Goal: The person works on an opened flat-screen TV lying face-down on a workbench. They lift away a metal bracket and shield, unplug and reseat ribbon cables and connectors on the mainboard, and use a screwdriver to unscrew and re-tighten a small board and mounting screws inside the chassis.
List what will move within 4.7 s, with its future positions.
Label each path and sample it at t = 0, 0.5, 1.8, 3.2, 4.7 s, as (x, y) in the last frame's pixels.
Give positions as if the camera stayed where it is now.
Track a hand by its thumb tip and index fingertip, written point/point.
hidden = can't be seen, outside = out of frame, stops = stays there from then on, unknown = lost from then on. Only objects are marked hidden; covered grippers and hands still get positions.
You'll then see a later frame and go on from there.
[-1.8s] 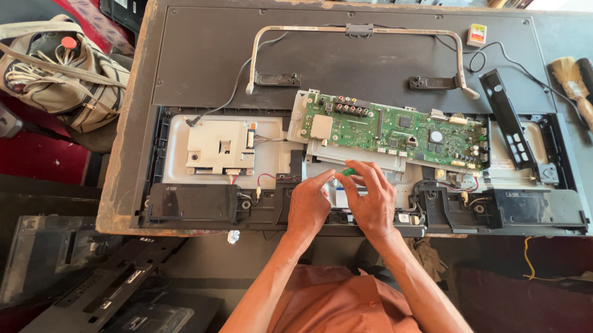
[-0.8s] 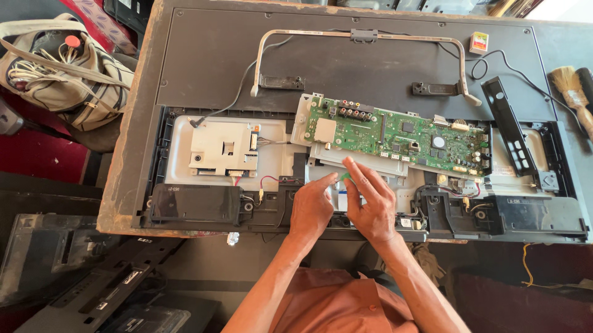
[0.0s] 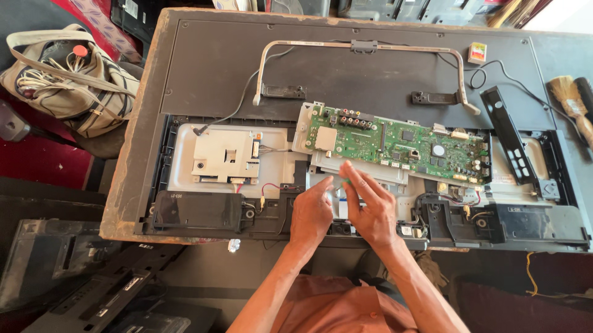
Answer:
green-handled screwdriver: (345, 183) (343, 184) (348, 180) (383, 187) (416, 185)
left hand: (322, 198)/(330, 176) (321, 198)/(329, 176) (323, 190)/(327, 178) (347, 196)/(345, 179) (350, 199)/(351, 179)
right hand: (343, 185)/(345, 162) (345, 185)/(343, 160) (349, 182)/(351, 160) (382, 189)/(399, 169) (416, 185)/(425, 169)

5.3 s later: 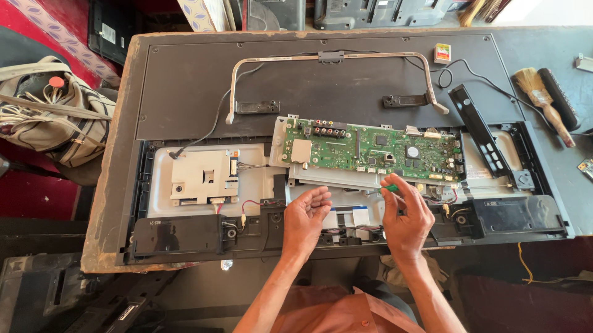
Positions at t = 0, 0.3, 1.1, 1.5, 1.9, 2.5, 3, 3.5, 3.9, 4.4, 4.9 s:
left hand: (328, 208)/(326, 189) (328, 207)/(327, 189) (329, 208)/(328, 189) (329, 207)/(328, 190) (329, 206)/(328, 190) (329, 204)/(328, 190) (328, 203)/(328, 190) (322, 201)/(324, 188) (284, 185)/(285, 173) (276, 154)/(270, 141) (278, 156)/(276, 142)
right hand: (386, 190)/(391, 173) (385, 188)/(391, 172) (380, 190)/(385, 173) (379, 189)/(384, 172) (380, 188)/(384, 171) (372, 191)/(375, 172) (375, 188)/(379, 169) (378, 186)/(381, 168) (382, 184)/(387, 170) (464, 154)/(478, 150) (458, 157)/(467, 156)

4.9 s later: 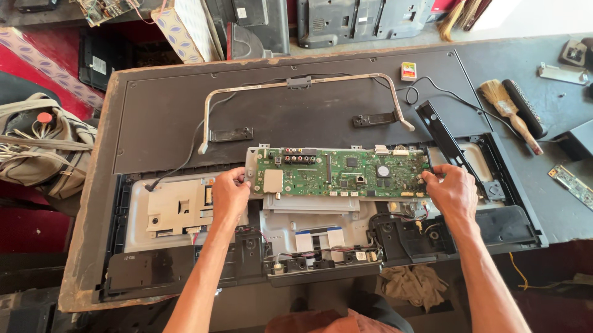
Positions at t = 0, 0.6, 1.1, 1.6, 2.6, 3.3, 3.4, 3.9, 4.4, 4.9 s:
green-handled screwdriver: hidden hidden (421, 218) (408, 219) (419, 221) (422, 229) (419, 227) (402, 218) (400, 217) hidden
green mainboard on metal backing plate: (337, 173) (340, 184) (341, 183) (341, 182) (339, 181) (337, 183) (338, 183) (339, 183) (338, 184) (331, 188)
left hand: (249, 183)/(247, 169) (250, 203)/(245, 191) (246, 194)/(244, 185) (243, 193)/(243, 183) (243, 191)/(243, 184) (244, 194)/(242, 184) (245, 196)/(242, 187) (246, 195)/(244, 186) (247, 197)/(245, 188) (245, 203)/(239, 192)
right hand: (424, 174)/(434, 172) (427, 175)/(437, 171) (422, 220)/(418, 213) (415, 233)/(411, 219) (409, 219)/(416, 209) (417, 227)/(418, 219) (413, 227)/(414, 215) (408, 224)/(403, 217) (408, 225)/(402, 216) (429, 190)/(442, 176)

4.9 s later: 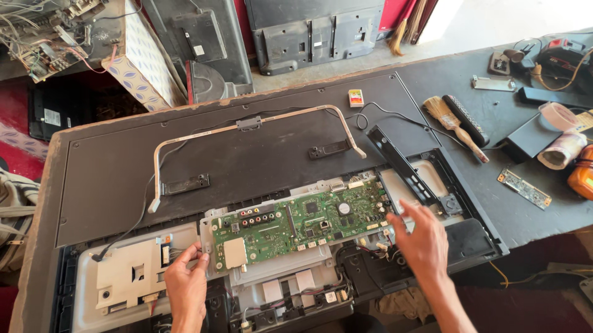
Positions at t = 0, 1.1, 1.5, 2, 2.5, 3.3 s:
green mainboard on metal backing plate: (296, 225) (301, 223) (310, 221) (303, 222) (290, 227) (302, 208)
left hand: (207, 257)/(200, 245) (207, 257)/(201, 249) (208, 254)/(203, 245) (208, 257)/(203, 247) (208, 246)/(202, 239) (200, 230)/(198, 219)
right hand: (387, 218)/(398, 201) (392, 204)/(395, 200) (392, 203)/(396, 200) (389, 206)/(394, 199) (392, 205)/(395, 203) (395, 201)/(398, 197)

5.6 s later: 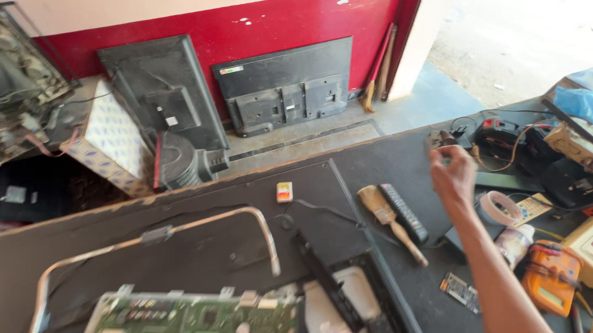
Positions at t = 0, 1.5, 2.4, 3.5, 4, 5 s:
right hand: (434, 150)/(436, 153) outside outside outside outside outside

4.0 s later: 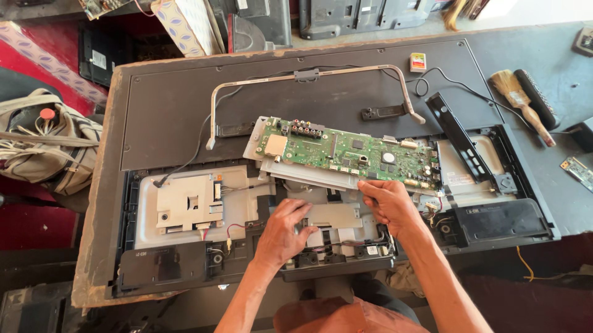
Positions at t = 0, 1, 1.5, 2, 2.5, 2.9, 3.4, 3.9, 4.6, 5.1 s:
green-handled screwdriver: (390, 239) (390, 241) (388, 241) (384, 241) (345, 199) (309, 212) (304, 216) (295, 221) stops
small metal shield plate: (334, 216) (328, 200) (328, 199) (318, 196) stops
left hand: (315, 230)/(310, 206) (312, 214)/(303, 193) (308, 205)/(301, 187) (284, 215)/(290, 194) (293, 223)/(295, 198) (295, 224)/(296, 199) (295, 223)/(293, 197) (295, 223)/(291, 193) (296, 223)/(294, 198) (294, 227)/(296, 215)
right hand: (361, 184)/(356, 189) (361, 185)/(355, 190) (361, 187)/(355, 191) (358, 195)/(352, 198) (341, 205)/(336, 190) (308, 211)/(305, 202) (302, 216)/(303, 200) (299, 220)/(291, 201) (305, 218)/(299, 199) (298, 224)/(297, 205)

